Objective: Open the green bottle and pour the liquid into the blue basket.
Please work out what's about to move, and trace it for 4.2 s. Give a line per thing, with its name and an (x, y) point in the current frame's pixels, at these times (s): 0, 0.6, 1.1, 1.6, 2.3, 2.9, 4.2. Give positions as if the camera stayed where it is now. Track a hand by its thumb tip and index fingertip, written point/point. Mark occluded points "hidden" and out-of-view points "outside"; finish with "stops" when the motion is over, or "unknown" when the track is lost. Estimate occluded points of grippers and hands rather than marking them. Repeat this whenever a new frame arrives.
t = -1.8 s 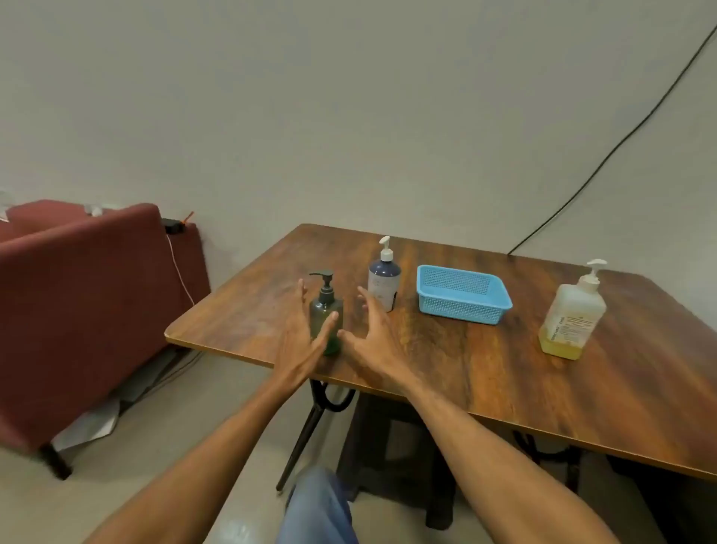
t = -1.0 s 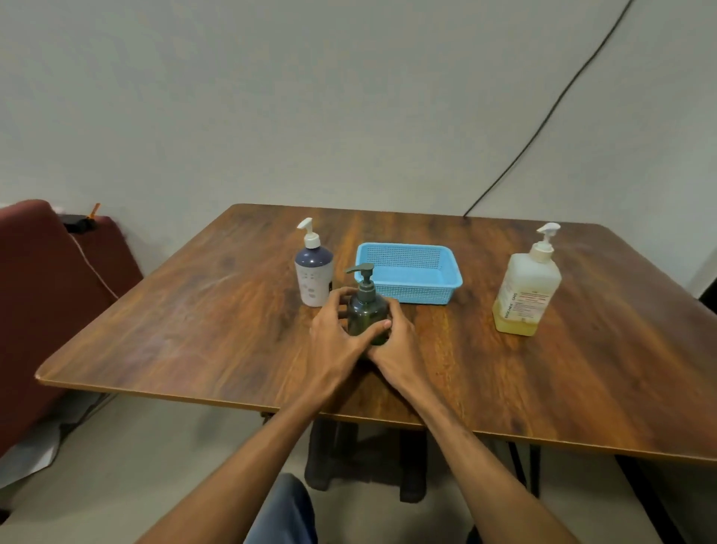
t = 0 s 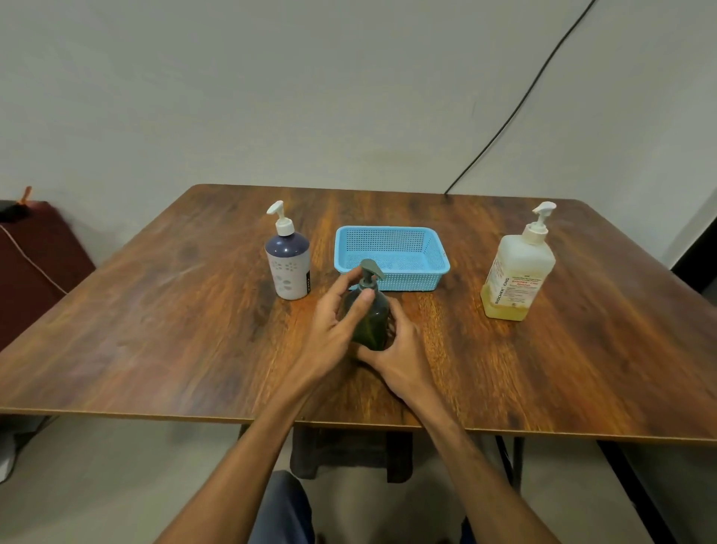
green pump with yellow tube: (369, 280) (370, 279) (370, 279) (328, 219) (297, 327) (302, 338) (304, 344)
left hand: (372, 293)/(369, 271) (373, 292)/(367, 269) (374, 291)/(364, 269) (335, 227)/(316, 207) (306, 330)/(300, 316) (324, 341)/(303, 311) (487, 283)/(477, 254)
right hand: (349, 342)/(369, 291) (350, 342)/(372, 291) (349, 343)/(371, 291) (344, 343)/(371, 291) (345, 344)/(374, 293) (342, 351)/(374, 293) (488, 285)/(534, 258)

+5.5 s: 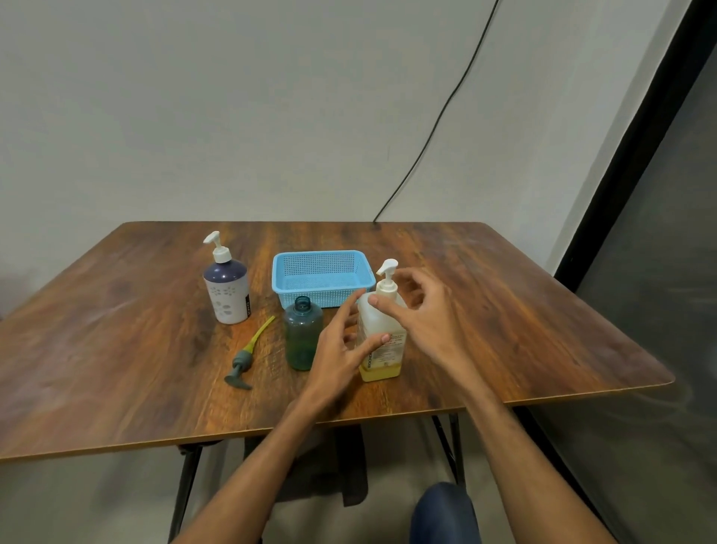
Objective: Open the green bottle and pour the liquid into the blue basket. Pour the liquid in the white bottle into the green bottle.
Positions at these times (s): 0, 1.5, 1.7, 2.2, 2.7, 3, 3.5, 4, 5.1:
white pump with long tube: (387, 284) (387, 280) (387, 280) (386, 280) (391, 276) (404, 247) (441, 197) (438, 281) (405, 360)
left hand: (393, 331)/(362, 285) (387, 332)/(358, 287) (388, 331)/(360, 285) (388, 331)/(359, 285) (388, 331)/(358, 287) (387, 332)/(358, 286) (386, 334)/(357, 287) (387, 334)/(359, 287) (383, 347)/(347, 292)
right hand: (373, 297)/(387, 278) (374, 291)/(391, 280) (384, 291)/(388, 272) (373, 292)/(387, 272) (384, 287)/(382, 268) (397, 255)/(400, 238) (431, 204)/(440, 181) (426, 284)/(436, 270) (372, 354)/(405, 297)

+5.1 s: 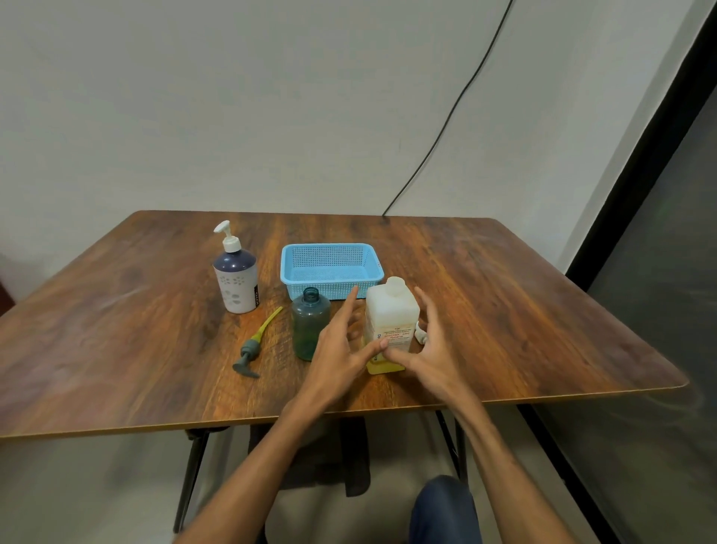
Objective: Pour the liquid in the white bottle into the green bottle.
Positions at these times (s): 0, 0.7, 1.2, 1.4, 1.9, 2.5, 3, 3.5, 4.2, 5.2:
white rectangular bottle: (390, 326) (380, 318) (365, 299) (366, 295) (365, 293) (373, 289) (375, 288) stops
left hand: (390, 340)/(355, 285) (337, 334)/(296, 291) (326, 327)/(301, 283) stops
right hand: (379, 347)/(414, 291) (355, 338)/(387, 289) (359, 325)/(371, 265) (363, 324)/(371, 262) (370, 319)/(365, 260) (380, 314)/(365, 256) stops

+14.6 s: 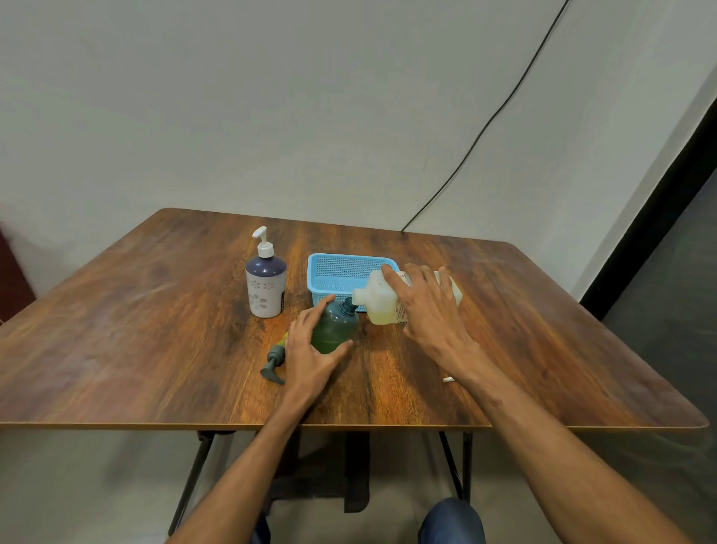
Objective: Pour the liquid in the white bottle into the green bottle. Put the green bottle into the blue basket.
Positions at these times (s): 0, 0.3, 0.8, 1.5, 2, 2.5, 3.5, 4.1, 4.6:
green pump with yellow tube: (276, 356) (276, 356) (276, 356) (276, 356) (276, 356) (276, 356) (277, 349) (280, 283) (301, 254)
white rectangular bottle: (406, 296) (405, 296) (405, 296) (395, 308) (405, 323) (410, 325) stops
left hand: (353, 343)/(330, 296) (354, 343)/(332, 296) (354, 343)/(330, 297) (354, 340)/(328, 297) (358, 339)/(329, 298) (361, 345)/(324, 294) (288, 354)/(274, 342) (294, 289)/(284, 274) (316, 259)/(306, 251)
right hand: (403, 321)/(388, 264) (401, 321)/(388, 264) (401, 321)/(388, 264) (379, 336)/(397, 278) (380, 339)/(412, 296) (384, 348)/(431, 300) (312, 350)/(345, 321) stops

